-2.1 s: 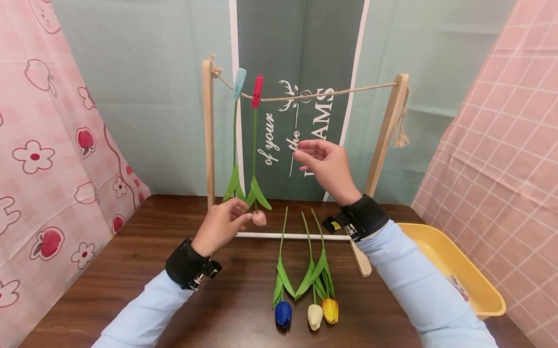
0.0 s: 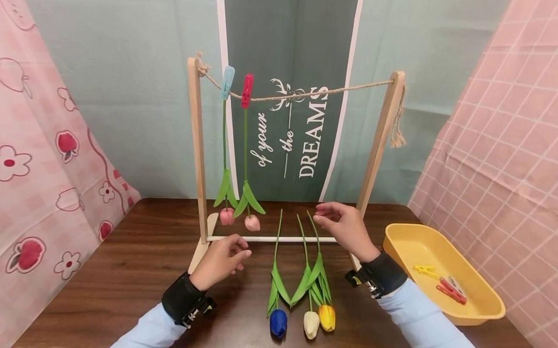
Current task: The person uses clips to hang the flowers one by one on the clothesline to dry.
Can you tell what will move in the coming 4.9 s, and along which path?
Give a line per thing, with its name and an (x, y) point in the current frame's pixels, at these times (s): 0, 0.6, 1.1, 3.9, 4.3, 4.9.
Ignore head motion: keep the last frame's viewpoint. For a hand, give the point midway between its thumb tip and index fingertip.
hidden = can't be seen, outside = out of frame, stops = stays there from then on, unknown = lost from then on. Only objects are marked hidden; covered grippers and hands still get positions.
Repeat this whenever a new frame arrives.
right hand: (322, 215) (349, 218) (383, 213) unknown

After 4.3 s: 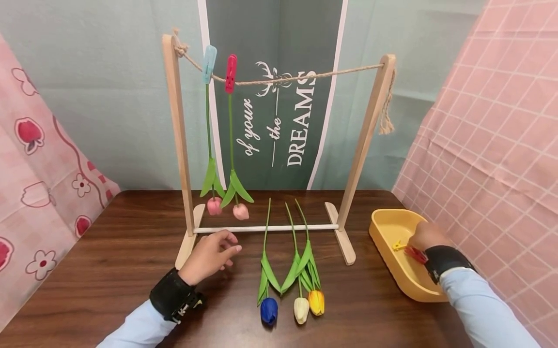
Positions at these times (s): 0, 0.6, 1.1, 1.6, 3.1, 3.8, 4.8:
gray clothespin: hidden hidden hidden hidden (364, 203) (334, 202) (323, 206)
left hand: (242, 249) (242, 249) (243, 249) (245, 247) (265, 244) (270, 248) (274, 252)
right hand: (425, 247) (425, 246) (424, 245) (425, 233) (369, 198) (338, 196) (323, 204)

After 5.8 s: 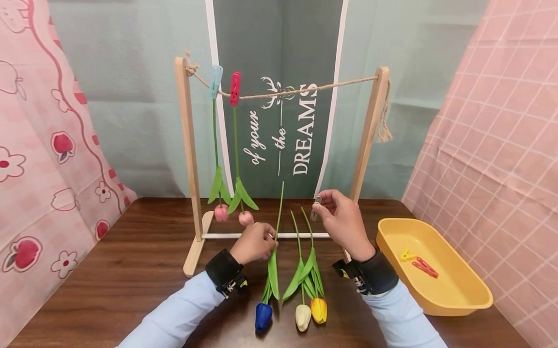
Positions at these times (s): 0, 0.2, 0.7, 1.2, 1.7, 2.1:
blue tulip: (274, 257) (274, 252) (274, 236) (276, 209) (275, 193) (273, 180)
gray clothespin: (316, 208) (314, 202) (308, 178) (295, 154) (292, 128) (283, 101)
left hand: (280, 245) (282, 239) (285, 223) (284, 203) (283, 188) (281, 177)
right hand: (322, 204) (321, 198) (317, 173) (304, 146) (302, 116) (295, 88)

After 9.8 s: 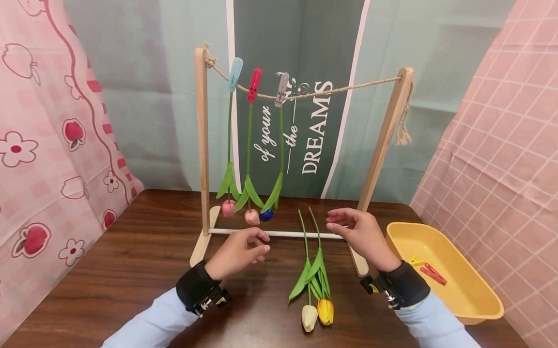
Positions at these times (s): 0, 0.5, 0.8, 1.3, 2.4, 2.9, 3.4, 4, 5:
red clothespin: (433, 274) (433, 274) (433, 274) (433, 274) (433, 274) (433, 274) (433, 274) (433, 274) (440, 259)
left hand: (275, 247) (273, 252) (272, 254) (269, 258) stops
right hand: (334, 223) (339, 228) (348, 229) (371, 231) (436, 248) (441, 272) unknown

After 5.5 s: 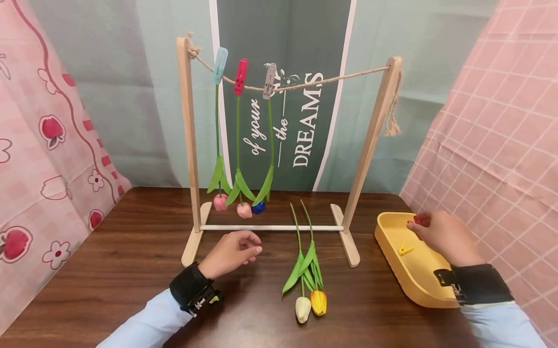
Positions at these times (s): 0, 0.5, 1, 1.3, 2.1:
red clothespin: (420, 221) (391, 210) (366, 204) (355, 203) (342, 201)
left hand: (265, 250) (280, 247) (291, 248) (298, 249) (307, 251)
right hand: (421, 228) (395, 215) (371, 209) (358, 207) (343, 207)

